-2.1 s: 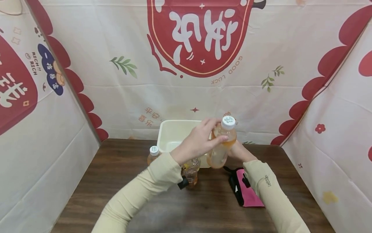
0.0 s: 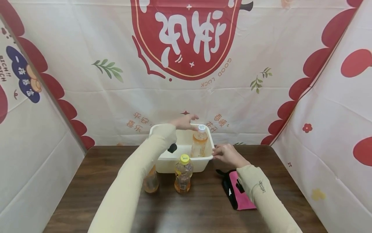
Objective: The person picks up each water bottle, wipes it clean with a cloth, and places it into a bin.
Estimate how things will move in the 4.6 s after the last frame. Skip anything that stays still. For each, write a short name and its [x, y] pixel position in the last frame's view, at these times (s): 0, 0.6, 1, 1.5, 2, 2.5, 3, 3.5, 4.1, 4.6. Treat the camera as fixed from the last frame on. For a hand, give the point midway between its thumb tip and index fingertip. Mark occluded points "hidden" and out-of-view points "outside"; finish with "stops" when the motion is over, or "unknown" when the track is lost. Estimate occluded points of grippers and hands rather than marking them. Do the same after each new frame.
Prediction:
pink cloth with black trim: [238, 191] [238, 191] [238, 191] [238, 191] [238, 191] [238, 191] [240, 189] [240, 189] [243, 187] [245, 183]
left hand: [205, 124] [189, 131] [185, 159] [191, 161] stops
right hand: [217, 156] [218, 155] [218, 156] [218, 156] [221, 154] [237, 186] [241, 191] [240, 190] [243, 186] [247, 183]

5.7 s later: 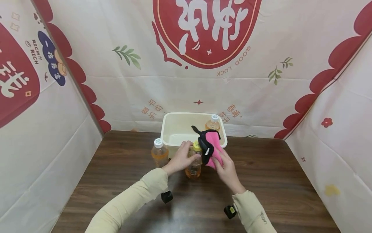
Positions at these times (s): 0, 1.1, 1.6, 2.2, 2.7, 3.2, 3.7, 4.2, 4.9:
pink cloth with black trim: [210, 146] [203, 177] [207, 161] [205, 169] [204, 174] [204, 157] [203, 179] [207, 161] [202, 177]
right hand: [219, 154] [208, 180] [213, 167] [210, 174] [210, 177] [212, 163] [207, 181] [213, 167] [207, 179]

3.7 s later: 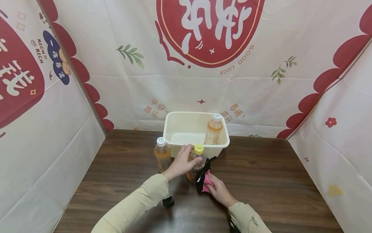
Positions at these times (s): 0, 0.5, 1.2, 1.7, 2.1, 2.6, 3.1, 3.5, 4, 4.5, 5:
pink cloth with black trim: [205, 178] [209, 160] [205, 176] [213, 174] [209, 158] [210, 164] [206, 182] [211, 166] [209, 161] [206, 181] [208, 159]
right hand: [210, 181] [216, 166] [209, 178] [219, 179] [217, 164] [215, 170] [212, 185] [218, 172] [216, 167] [212, 183] [217, 165]

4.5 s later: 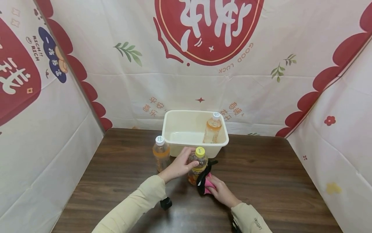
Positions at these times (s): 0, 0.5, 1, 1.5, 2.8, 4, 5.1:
pink cloth with black trim: [206, 180] [207, 158] [209, 162] [205, 181] [206, 179] [209, 168] [207, 156]
right hand: [211, 182] [217, 164] [215, 167] [211, 183] [211, 182] [215, 175] [215, 163]

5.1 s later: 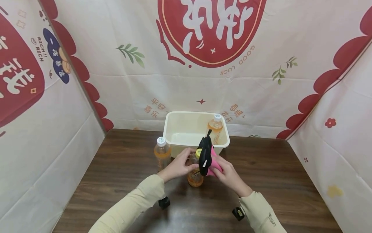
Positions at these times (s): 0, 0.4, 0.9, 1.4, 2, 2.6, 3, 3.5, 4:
pink cloth with black trim: [208, 157] [210, 172] [209, 178] [207, 157] [207, 181] [210, 159] [211, 163] [206, 179] [215, 163]
right hand: [217, 165] [215, 179] [214, 182] [216, 162] [213, 184] [218, 165] [216, 169] [211, 182] [221, 170]

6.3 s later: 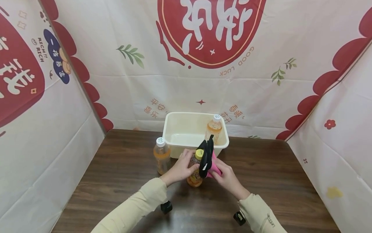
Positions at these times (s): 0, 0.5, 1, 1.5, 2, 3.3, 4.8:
pink cloth with black trim: [209, 161] [207, 181] [213, 165] [210, 164] [207, 180] [212, 180] [237, 181]
right hand: [216, 168] [211, 185] [218, 172] [215, 170] [212, 185] [218, 184] [240, 179]

